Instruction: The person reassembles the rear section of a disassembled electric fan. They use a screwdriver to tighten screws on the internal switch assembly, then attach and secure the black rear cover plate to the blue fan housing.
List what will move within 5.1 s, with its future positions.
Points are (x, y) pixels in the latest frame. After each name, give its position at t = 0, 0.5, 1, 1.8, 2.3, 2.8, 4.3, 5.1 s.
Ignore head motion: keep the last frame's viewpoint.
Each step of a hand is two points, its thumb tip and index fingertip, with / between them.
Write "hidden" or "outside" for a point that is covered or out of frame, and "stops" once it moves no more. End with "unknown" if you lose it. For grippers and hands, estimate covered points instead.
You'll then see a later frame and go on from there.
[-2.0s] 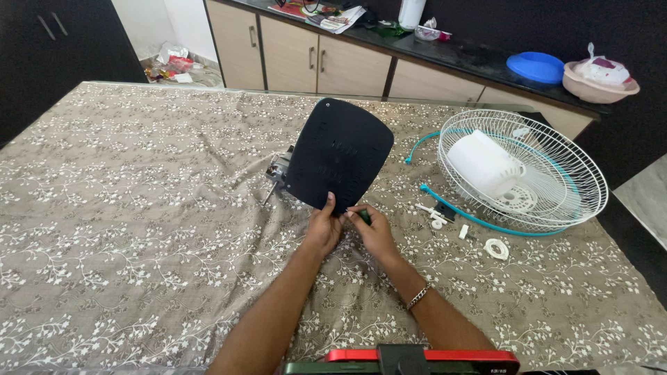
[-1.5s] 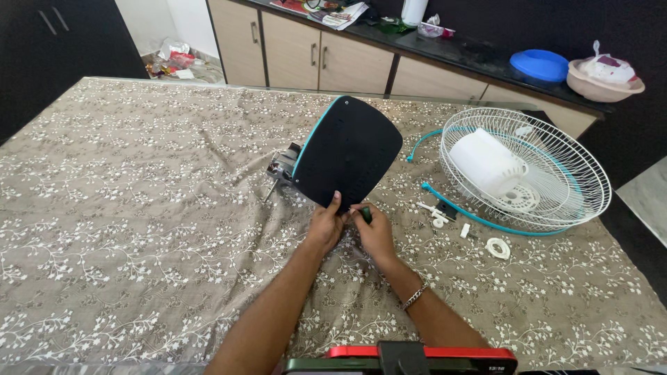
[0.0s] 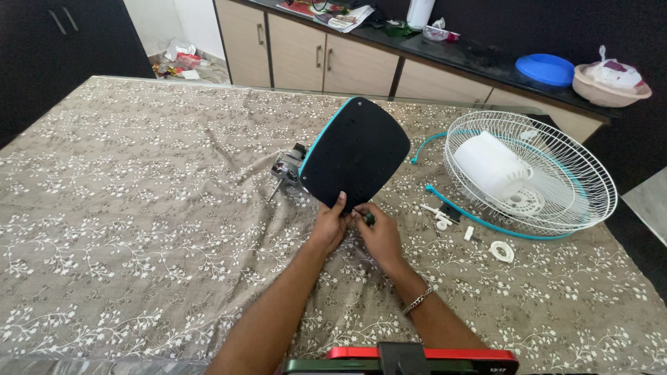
green-handled screwdriver: (368, 218) (365, 219) (363, 216) (362, 221) (361, 219) (359, 218) (361, 219) (385, 207)
right hand: (355, 214)/(357, 208) (352, 216)/(361, 212) (352, 213)/(359, 210) (358, 219)/(359, 208) (353, 214)/(361, 213) (353, 218)/(359, 208) (354, 212)/(363, 210) (379, 212)/(381, 202)

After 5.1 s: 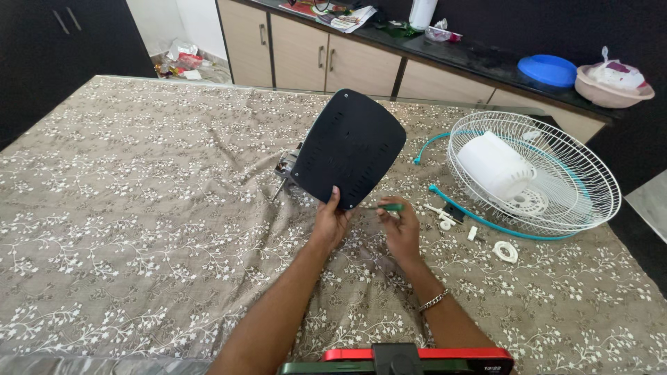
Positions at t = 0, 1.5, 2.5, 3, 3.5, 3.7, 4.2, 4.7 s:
green-handled screwdriver: (387, 207) (363, 213) (364, 220) (361, 216) (362, 215) (363, 222) (361, 217) (361, 217)
right hand: (381, 212)/(382, 202) (357, 221)/(363, 210) (354, 231)/(355, 221) (360, 232)/(357, 220) (361, 229)/(358, 217) (360, 229)/(352, 222) (360, 228)/(356, 222) (365, 228)/(357, 220)

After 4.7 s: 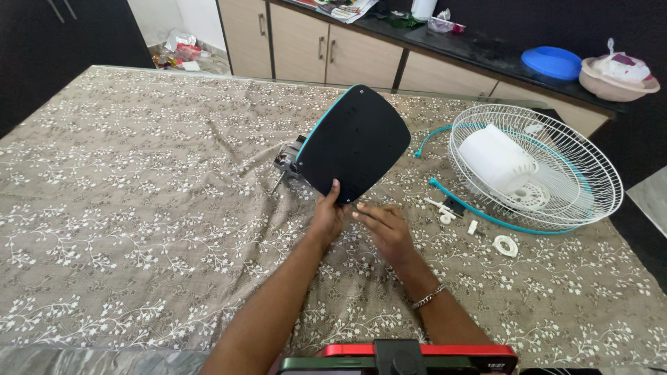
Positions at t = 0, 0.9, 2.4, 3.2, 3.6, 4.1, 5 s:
blue fan body with black cover plate: (353, 145) (357, 147) (356, 148) (362, 153) (359, 162) (363, 179) (358, 180)
green-handled screwdriver: (361, 210) (361, 212) (359, 212) (371, 212) (450, 190) (437, 205) hidden
left hand: (334, 182)/(336, 176) (336, 184)/(342, 179) (337, 182)/(332, 177) (339, 185)/(330, 179) (329, 187)/(322, 177) (330, 190)/(323, 177) (334, 197)/(313, 173)
right hand: (365, 221)/(357, 214) (361, 224)/(356, 214) (359, 222)/(359, 219) (362, 217)/(369, 208) (444, 183)/(439, 182) (430, 207)/(433, 205) (417, 210)/(422, 203)

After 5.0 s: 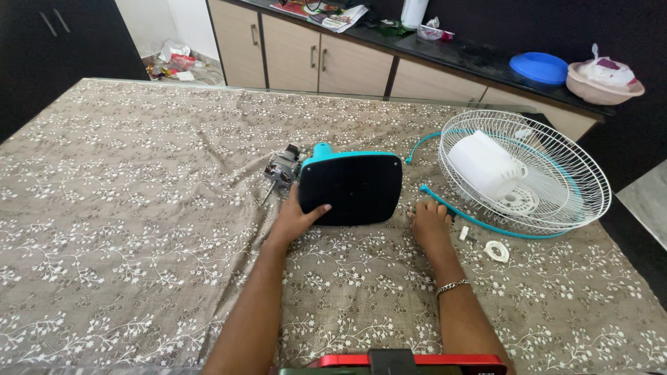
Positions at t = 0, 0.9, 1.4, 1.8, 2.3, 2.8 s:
blue fan body with black cover plate: (350, 187) (349, 180) (337, 163) (340, 166) (336, 172) (336, 171)
green-handled screwdriver: hidden (415, 194) (396, 202) (395, 204) (402, 201) (396, 207)
left hand: (326, 206)/(306, 182) (320, 193)/(309, 182) (314, 190)/(303, 184) (352, 203)/(341, 193) (363, 205)/(347, 198) (362, 203)/(357, 199)
right hand: (411, 215)/(416, 208) (409, 192)/(408, 188) (388, 198)/(381, 197) (388, 201)/(384, 198) (392, 197)/(388, 195) (383, 206)/(383, 205)

